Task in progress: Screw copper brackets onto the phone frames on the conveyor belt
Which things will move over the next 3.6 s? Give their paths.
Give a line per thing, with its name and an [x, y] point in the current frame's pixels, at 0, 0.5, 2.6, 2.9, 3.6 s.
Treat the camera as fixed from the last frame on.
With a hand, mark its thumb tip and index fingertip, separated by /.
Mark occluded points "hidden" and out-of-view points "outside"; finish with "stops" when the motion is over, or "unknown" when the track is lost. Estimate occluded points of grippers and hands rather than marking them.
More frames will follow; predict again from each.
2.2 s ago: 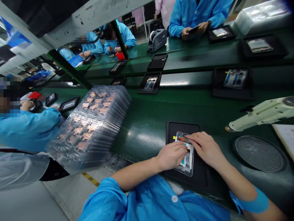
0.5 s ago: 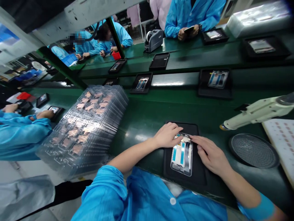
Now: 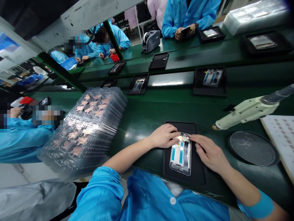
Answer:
pale green electric screwdriver: [245, 112] [245, 112] hidden hidden [208, 125]
copper bracket: [184, 138] [185, 136] [197, 136] stops
left hand: [180, 140]/[180, 135] [178, 143]/[180, 134] [193, 140]/[195, 130] [198, 149]/[202, 141] [198, 151]/[201, 143]
right hand: [197, 145]/[189, 139] [208, 144]/[200, 139] unknown

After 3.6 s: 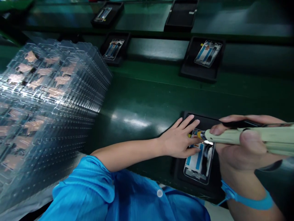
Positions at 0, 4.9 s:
pale green electric screwdriver: [255, 138] outside
left hand: [198, 151]/[202, 141] outside
right hand: [236, 132]/[250, 119] outside

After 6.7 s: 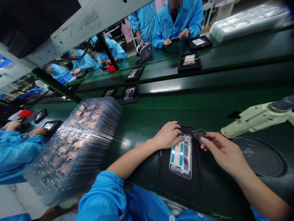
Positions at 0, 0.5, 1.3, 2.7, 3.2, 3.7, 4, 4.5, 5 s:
copper bracket: [200, 135] [201, 148] [204, 146] [181, 142] stops
left hand: [183, 139]/[180, 136] [181, 133]/[178, 133] [188, 157]/[191, 150] [190, 172]/[189, 156] [190, 172]/[189, 156] [185, 165]/[183, 146] [183, 163]/[180, 147] [174, 153]/[177, 143] [174, 152]/[178, 142]
right hand: [201, 138]/[200, 137] [205, 145]/[202, 143] [212, 145]/[212, 143] [188, 141]/[183, 140] [187, 141]/[183, 140] [189, 144]/[183, 140] [198, 153]/[185, 141] [198, 154]/[187, 144] [187, 142]/[182, 139]

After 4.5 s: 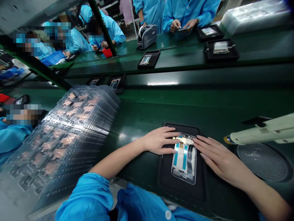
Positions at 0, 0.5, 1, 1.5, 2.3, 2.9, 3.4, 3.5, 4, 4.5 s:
pale green electric screwdriver: [266, 131] [266, 131] [266, 131] [266, 131] outside outside [256, 138] [243, 135] [236, 136] [234, 136]
copper bracket: [186, 140] [184, 139] [183, 140] [204, 144] stops
left hand: [177, 153]/[180, 142] [176, 151]/[181, 141] [177, 151]/[180, 140] [183, 147]/[184, 133] [194, 144]/[197, 134] [194, 145]/[198, 135] [204, 162]/[207, 149] [204, 163]/[208, 149] unknown
right hand: [203, 154]/[193, 144] [192, 142]/[187, 138] [192, 145]/[184, 140] [229, 149]/[257, 151] [280, 139]/outside [277, 138]/[291, 137] unknown

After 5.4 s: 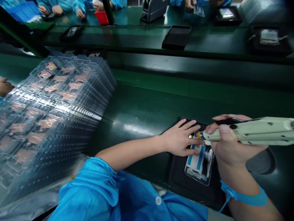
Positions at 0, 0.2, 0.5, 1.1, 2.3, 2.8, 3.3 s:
pale green electric screwdriver: [253, 133] [287, 141] outside [289, 127] hidden hidden [258, 121]
black tray with phone frame: [198, 161] [201, 160] [195, 136] [169, 66] [158, 66] stops
copper bracket: [204, 141] [209, 142] [203, 119] [175, 58] [161, 60] stops
left hand: [198, 152]/[204, 141] [201, 177]/[207, 156] [189, 168]/[188, 147] [158, 85]/[155, 80] unknown
right hand: [218, 126]/[233, 119] [276, 131]/outside [292, 130]/outside [278, 127]/[282, 123] unknown

